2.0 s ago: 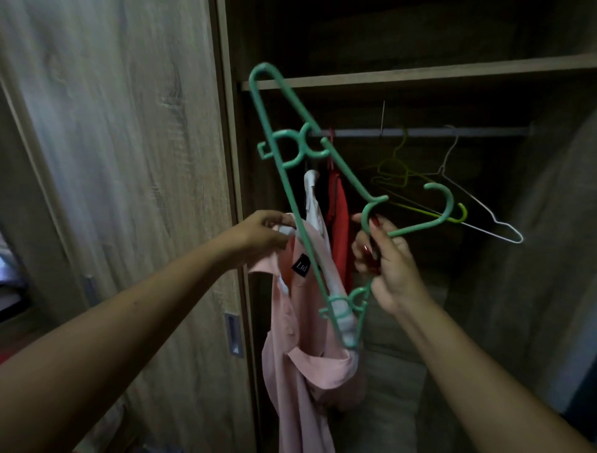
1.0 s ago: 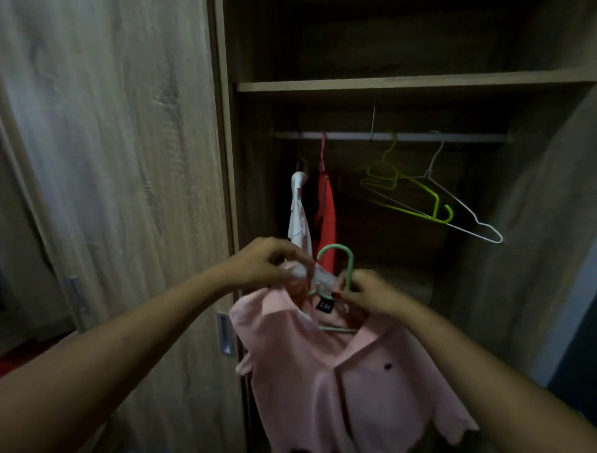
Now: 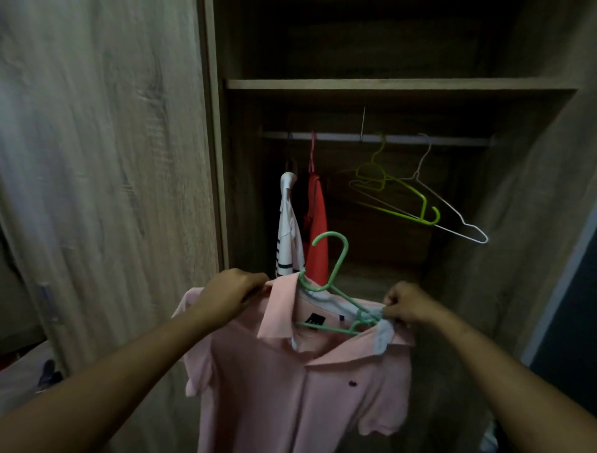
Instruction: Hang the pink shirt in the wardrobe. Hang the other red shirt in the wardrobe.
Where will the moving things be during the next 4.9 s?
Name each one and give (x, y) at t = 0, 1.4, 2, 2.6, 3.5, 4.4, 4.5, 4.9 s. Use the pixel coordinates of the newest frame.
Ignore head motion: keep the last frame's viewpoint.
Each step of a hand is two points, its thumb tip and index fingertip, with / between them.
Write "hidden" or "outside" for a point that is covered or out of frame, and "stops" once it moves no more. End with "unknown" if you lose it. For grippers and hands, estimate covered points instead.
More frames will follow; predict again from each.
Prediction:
pink polo shirt: (294, 383) (417, 343) (379, 262) (339, 259) hidden hidden hidden hidden
mint green plastic hanger: (331, 299) (411, 230) (375, 159) (341, 152) hidden hidden hidden hidden
plain red shirt: (316, 224) (316, 224) (286, 228) (353, 201) stops
left hand: (263, 290)/(265, 292) (341, 218)/(351, 213) (269, 238)/(266, 241) (276, 261)/(275, 263) outside outside outside outside
right hand: (387, 314)/(388, 316) (473, 266)/(458, 260) (401, 176)/(405, 177) (346, 187)/(347, 182) (6, 303)/outside outside outside outside

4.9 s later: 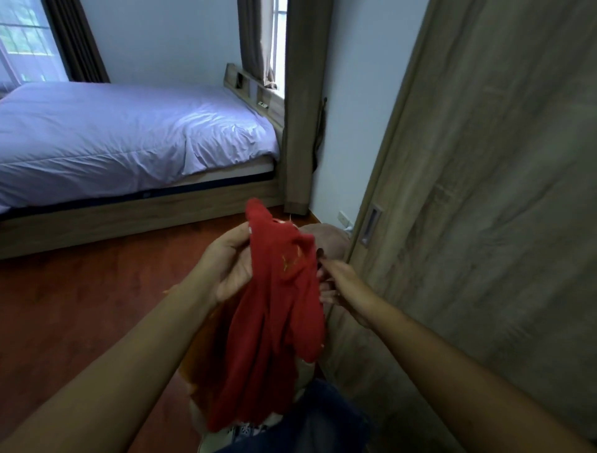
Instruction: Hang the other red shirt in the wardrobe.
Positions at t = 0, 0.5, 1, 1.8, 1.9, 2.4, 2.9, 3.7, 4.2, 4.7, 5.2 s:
red polo shirt with white trim: (271, 318) outside hidden hidden hidden hidden hidden hidden hidden hidden outside
left hand: (277, 220)/(296, 242) outside unknown
right hand: (321, 255)/(312, 272) outside unknown

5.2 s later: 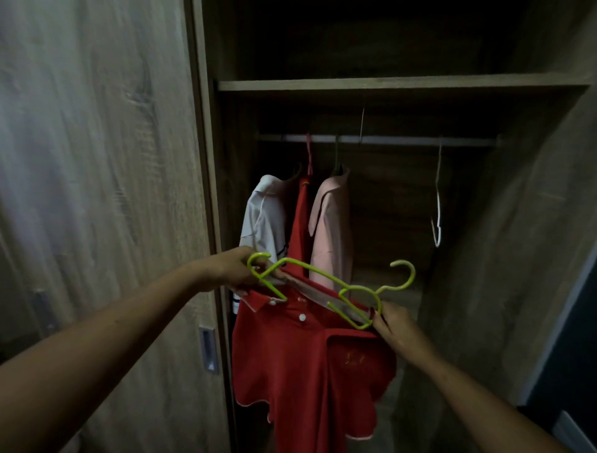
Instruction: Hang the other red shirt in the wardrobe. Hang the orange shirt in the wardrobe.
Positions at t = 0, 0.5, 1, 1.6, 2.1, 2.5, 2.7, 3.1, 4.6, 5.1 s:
pink polo shirt: (331, 238) (331, 238) (331, 238) (331, 238) (313, 229) (316, 254) (312, 258) (377, 265) stops
red polo shirt with white trim: (312, 364) (305, 363) (306, 365) (349, 339) (441, 294) (380, 241) (364, 256) (426, 243) stops
lime green plastic hanger: (336, 294) (338, 312) (327, 293) (354, 271) (413, 199) (388, 148) (374, 162) (372, 171) stops
left hand: (257, 282)/(277, 284) (263, 281)/(284, 285) (286, 280)/(283, 281) (314, 259)/(314, 268) (312, 246)/(308, 244) (321, 210)/(326, 203) (311, 207)/(315, 197) (244, 248)/(250, 242) outside outside
right hand: (370, 314)/(369, 320) (360, 317)/(356, 317) (338, 281)/(336, 288) (415, 287)/(406, 290) (462, 207)/(460, 215) (393, 174)/(387, 176) (377, 188)/(373, 193) (316, 221)/(308, 210) outside (39, 375)/(39, 366)

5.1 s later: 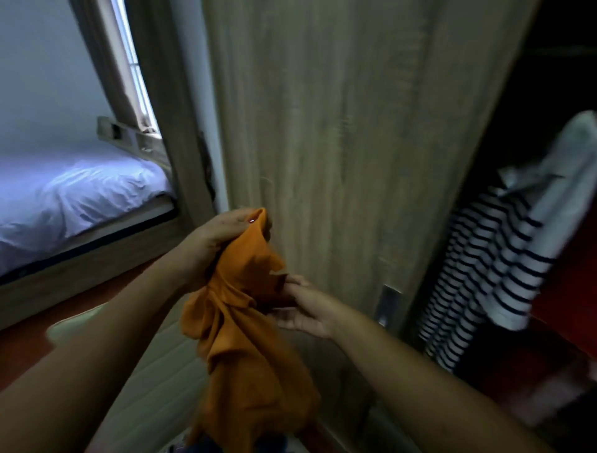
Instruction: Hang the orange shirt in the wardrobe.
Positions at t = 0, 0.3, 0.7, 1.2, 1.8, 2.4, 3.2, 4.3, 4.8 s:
orange T-shirt: (247, 341) (463, 448) outside outside outside outside outside outside outside
left hand: (265, 228)/(263, 235) (437, 271)/(412, 277) (545, 359)/(505, 342) (590, 401)/outside (593, 279)/outside outside outside (588, 245)/outside outside
right hand: (275, 291)/(272, 282) (415, 317)/(411, 307) outside outside outside outside outside outside outside

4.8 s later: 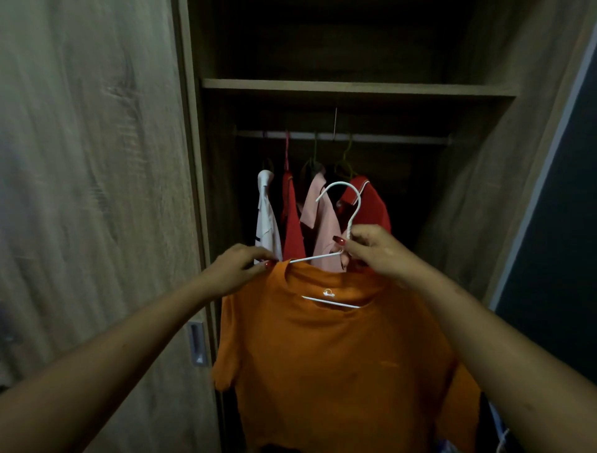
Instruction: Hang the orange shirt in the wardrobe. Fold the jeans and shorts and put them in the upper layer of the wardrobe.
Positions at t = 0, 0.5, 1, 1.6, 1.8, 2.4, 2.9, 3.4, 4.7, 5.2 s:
red polo shirt with white trim: (368, 207) (368, 207) (356, 202) (359, 213) (350, 209) (350, 223) (340, 237) (315, 223) hidden hidden
orange T-shirt: (336, 364) (382, 366) (450, 359) (441, 267) (413, 257) (374, 253) (360, 268) (328, 248) hidden hidden
white wire hanger: (340, 262) (385, 252) (474, 245) (420, 180) (394, 172) (369, 167) (366, 177) hidden hidden hidden
left hand: (269, 264)/(275, 260) (319, 250)/(324, 255) (375, 226)/(389, 206) (370, 216)/(365, 212) (359, 211)/(352, 213) (343, 206)/(348, 204) (335, 214)/(341, 205) (248, 271)/(253, 265) outside outside
right hand: (338, 242)/(338, 253) (393, 229)/(388, 241) (485, 217)/(476, 228) (426, 164)/(424, 168) (398, 170)/(394, 165) (366, 179)/(366, 178) (361, 210)/(359, 191) (277, 249)/(265, 237) outside outside

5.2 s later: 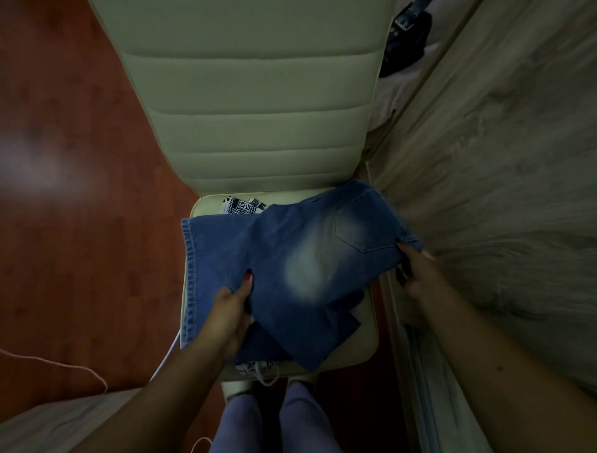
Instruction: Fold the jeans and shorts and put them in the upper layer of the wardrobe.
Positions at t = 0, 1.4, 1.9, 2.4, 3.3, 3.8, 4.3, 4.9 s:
faded blue denim shorts: (312, 262) (282, 281) (232, 277) (230, 281) (229, 280) (258, 288) (297, 300) (261, 266)
folded blue jeans: (213, 262) (213, 262) (213, 262) (213, 262) (233, 359) (251, 382) (280, 418) (246, 353)
black and white patterned shorts: (243, 206) (243, 206) (243, 206) (243, 206) (243, 206) (243, 206) (213, 273) (148, 258)
left hand: (253, 271)/(259, 265) (192, 268)/(195, 262) (171, 250)/(183, 258) (192, 267)/(189, 258) (193, 281)/(191, 269) (214, 263)/(216, 269) (206, 265)/(208, 270) (150, 244)/(151, 233)
right hand: (397, 238)/(396, 238) (382, 275)/(393, 264) (219, 324)/(208, 314) (244, 317)/(250, 302) (250, 291)/(272, 259) unknown

